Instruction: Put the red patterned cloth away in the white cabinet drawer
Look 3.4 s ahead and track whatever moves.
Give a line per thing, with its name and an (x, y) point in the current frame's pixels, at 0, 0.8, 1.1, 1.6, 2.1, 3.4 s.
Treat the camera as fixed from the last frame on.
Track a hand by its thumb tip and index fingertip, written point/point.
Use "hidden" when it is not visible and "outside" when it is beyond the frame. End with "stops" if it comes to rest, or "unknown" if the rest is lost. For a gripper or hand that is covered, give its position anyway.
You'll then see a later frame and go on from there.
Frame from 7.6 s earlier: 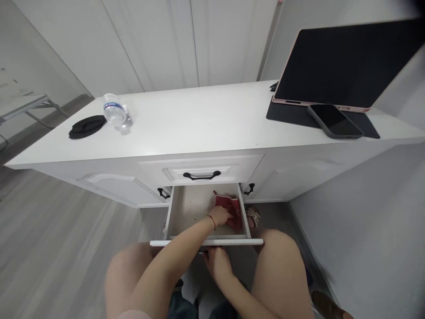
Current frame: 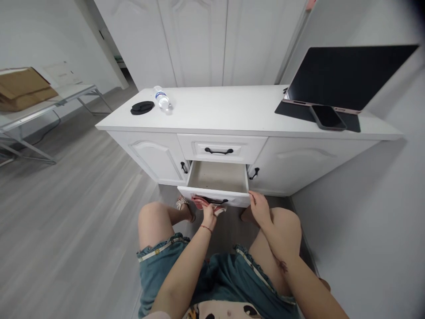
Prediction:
red patterned cloth: (207, 204) (236, 201) (222, 198) (194, 194) (175, 194) (168, 181)
white drawer with black handle: (215, 196) (217, 194) (215, 193) (217, 194) (215, 194) (216, 170)
left hand: (216, 203)/(212, 194) (227, 198)/(232, 188) (210, 193)/(215, 187) (182, 189)/(187, 180) (164, 189)/(165, 182) (167, 184)/(165, 176)
right hand: (251, 196)/(247, 192) (252, 194)/(246, 192) (251, 194)/(246, 192) (245, 196)/(243, 192) (223, 203)/(218, 200) (217, 174)/(214, 173)

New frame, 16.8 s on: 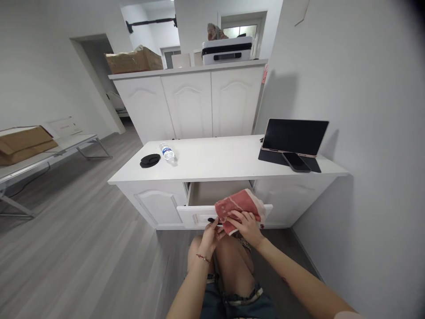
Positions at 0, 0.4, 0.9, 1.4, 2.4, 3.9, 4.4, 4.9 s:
red patterned cloth: (239, 209) (257, 216) (251, 219) (234, 219) (199, 218) (266, 223) (256, 229) (245, 236)
white drawer with black handle: (222, 215) (222, 215) (223, 214) (223, 213) (223, 213) (222, 209) (220, 194) (219, 191)
left hand: (220, 217)/(221, 218) (219, 216)/(218, 219) (219, 214)/(218, 219) (219, 214)/(219, 221) (203, 242)/(200, 243) (220, 213)/(217, 215) (220, 196)/(215, 201) (219, 192)/(215, 196)
right hand: (235, 222)/(226, 217) (255, 224)/(244, 215) (241, 222)/(247, 213) unknown

